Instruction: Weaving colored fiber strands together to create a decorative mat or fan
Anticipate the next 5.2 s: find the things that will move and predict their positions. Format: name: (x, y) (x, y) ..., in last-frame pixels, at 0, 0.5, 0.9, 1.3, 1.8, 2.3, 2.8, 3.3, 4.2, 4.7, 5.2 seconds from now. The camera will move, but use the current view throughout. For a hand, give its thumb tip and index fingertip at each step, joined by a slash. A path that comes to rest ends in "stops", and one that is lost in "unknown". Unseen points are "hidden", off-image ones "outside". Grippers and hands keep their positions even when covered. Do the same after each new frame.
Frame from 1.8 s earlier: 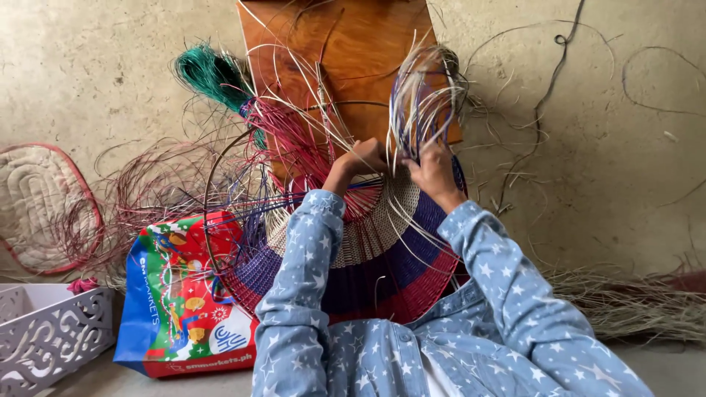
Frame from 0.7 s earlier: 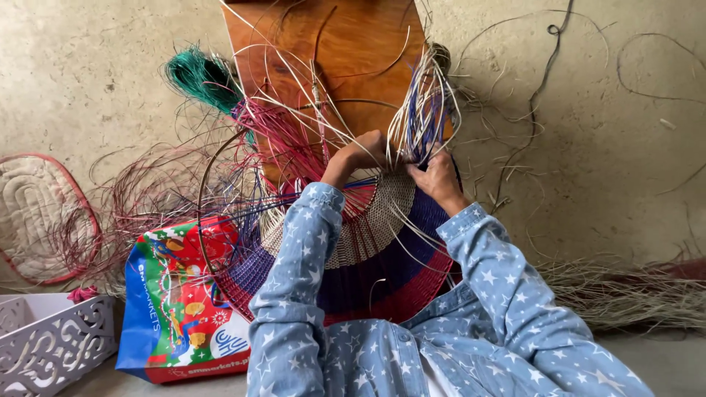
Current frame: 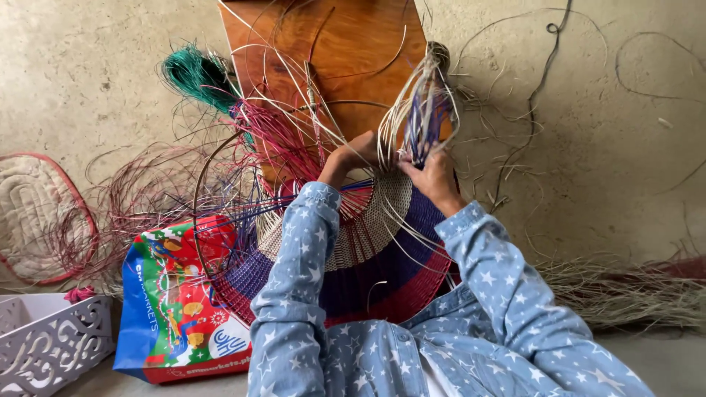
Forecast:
round striped woven mat: (346, 240) (346, 240) (345, 240) (344, 239) (344, 240) (344, 242) (341, 238) (343, 239) (334, 249) stops
bunch of cream and purple strands: (417, 117) (420, 105) (418, 121) (410, 118) (410, 121) (410, 118) (411, 118) (416, 119) (400, 115) (407, 119) (407, 119)
right hand: (398, 162)/(408, 159) (399, 145)/(404, 141) (399, 174)/(403, 163) (394, 165)/(405, 156) (393, 166)/(405, 158) (399, 152)/(412, 151) (401, 163)/(412, 158) (407, 163)/(418, 158) (398, 157)/(407, 153) (402, 153)/(409, 146) (400, 168)/(407, 158)

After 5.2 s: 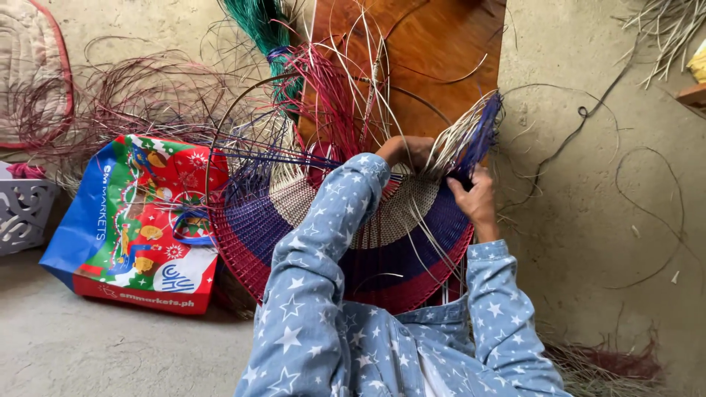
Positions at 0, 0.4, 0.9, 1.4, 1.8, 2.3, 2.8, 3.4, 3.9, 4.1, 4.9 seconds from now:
round striped woven mat: (351, 229) (350, 224) (346, 221) (346, 222) (343, 225) (341, 227) (340, 225) (339, 225) (332, 228) (335, 225) (337, 222)
right hand: (446, 180)/(456, 174) (436, 181)/(450, 174) (438, 183)/(448, 181) (441, 181)/(447, 178) (441, 170)/(449, 177) (444, 172)/(455, 174) (450, 181)/(458, 176) (451, 165)/(462, 165) (441, 190)/(451, 181) (450, 176)/(458, 181) (450, 167)/(458, 166)

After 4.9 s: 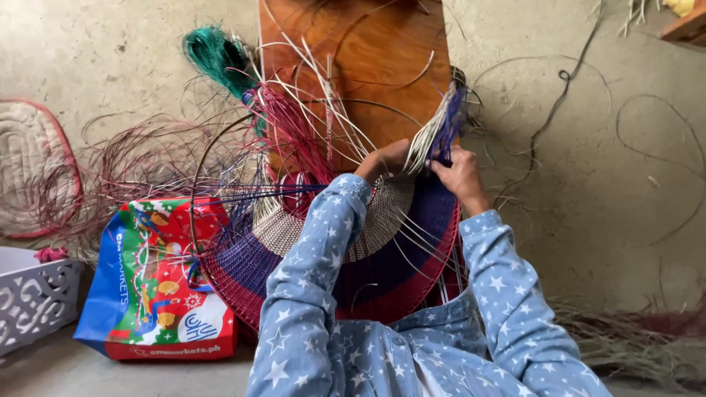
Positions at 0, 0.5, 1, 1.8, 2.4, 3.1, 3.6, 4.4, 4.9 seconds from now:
bunch of cream and purple strands: (437, 132) (439, 138) (447, 144) (446, 140) (453, 143) (453, 152) (447, 146) (442, 141) (442, 151)
left hand: (420, 172)/(417, 169) (419, 170)/(421, 168) (426, 181)/(424, 176) (427, 176)/(421, 171) (421, 184)/(417, 180) (423, 186)/(418, 182) (424, 185)/(419, 181) (416, 177)/(414, 169) (418, 181)/(415, 175)
right hand: (427, 162)/(435, 159) (428, 190)/(433, 186) (435, 184)/(442, 180) (437, 171)/(446, 168) (443, 178)/(452, 179) (449, 175)/(454, 177) (438, 192)/(442, 191) (441, 172)/(447, 168) (451, 186)/(452, 185)

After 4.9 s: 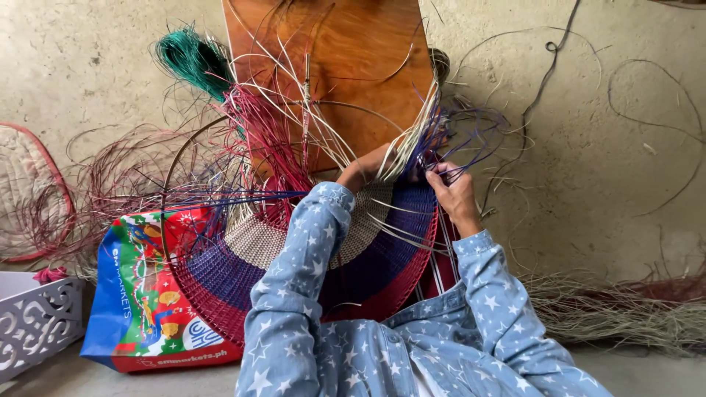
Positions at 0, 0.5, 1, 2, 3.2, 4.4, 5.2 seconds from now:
left hand: (400, 172)/(397, 165) (403, 170)/(399, 165) (403, 172)/(398, 167) (409, 171)/(404, 168) (413, 164)/(408, 163) stops
right hand: (429, 174)/(431, 173) (418, 185)/(423, 184) (421, 165)/(427, 164) (421, 170)/(428, 167) (432, 166)/(433, 163) (426, 163)/(428, 161) (430, 158)/(431, 155)

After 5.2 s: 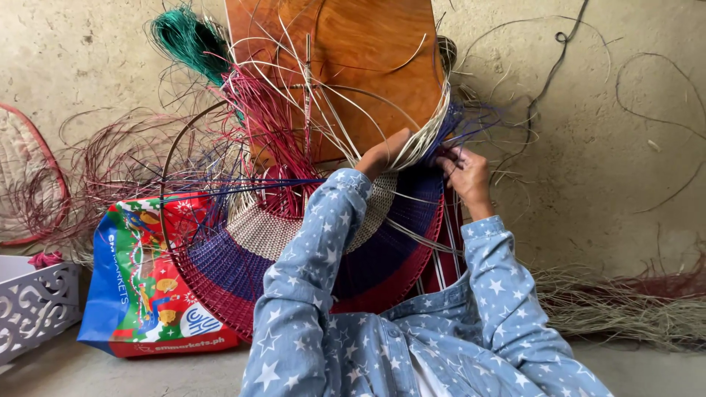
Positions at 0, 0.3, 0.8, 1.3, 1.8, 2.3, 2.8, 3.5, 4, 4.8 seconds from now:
round striped woven mat: (316, 234) (317, 234) (316, 233) (318, 228) (312, 226) (317, 239) (326, 238) (311, 234) (312, 220) (317, 248)
bunch of cream and purple strands: (437, 130) (438, 132) (439, 131) (445, 127) (449, 113) (448, 113) (460, 121) (428, 98) (447, 108) (446, 111)
left hand: (422, 158)/(415, 157) (422, 140)/(416, 147) (417, 142)/(416, 141) (425, 139)/(423, 141) (429, 128)/(427, 132) (428, 127)/(420, 130) (444, 133)/(442, 123) (426, 70)/(422, 60) (455, 161)/(426, 152) (426, 158)/(423, 177)
right hand: (441, 158)/(442, 155) (438, 167)/(439, 164) (447, 145)/(442, 144) (453, 158)/(448, 139) (400, 163)/(458, 128) (397, 172)/(449, 129) (433, 169)/(454, 144) (409, 189)/(410, 182) (415, 153)/(424, 150) (426, 111)/(407, 84)

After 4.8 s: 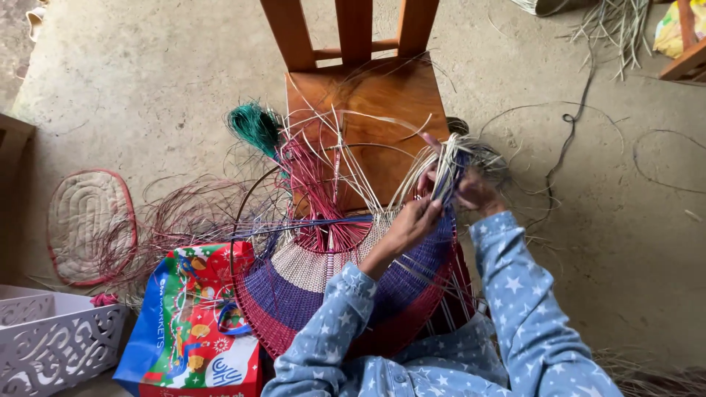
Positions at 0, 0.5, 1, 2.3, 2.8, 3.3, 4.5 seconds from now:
round striped woven mat: (346, 280) (344, 277) (342, 273) (345, 274) (340, 277) (348, 261) (348, 262)
bunch of cream and purple strands: (455, 168) (423, 167) (465, 168) (459, 160) (443, 178) (505, 179) (510, 229)
left hand: (440, 203)/(439, 220) (412, 193)/(421, 209) (457, 209)/(454, 207) (440, 233)/(440, 239) (421, 119)/(428, 112) (419, 125)/(419, 117) (406, 34)/(413, 72)
right hand: (439, 169)/(423, 149) (437, 182)/(427, 176) (452, 165)/(443, 165) (469, 161)/(451, 161) (457, 234)/(455, 262) (517, 281)/(508, 280) (511, 311)/(512, 334)

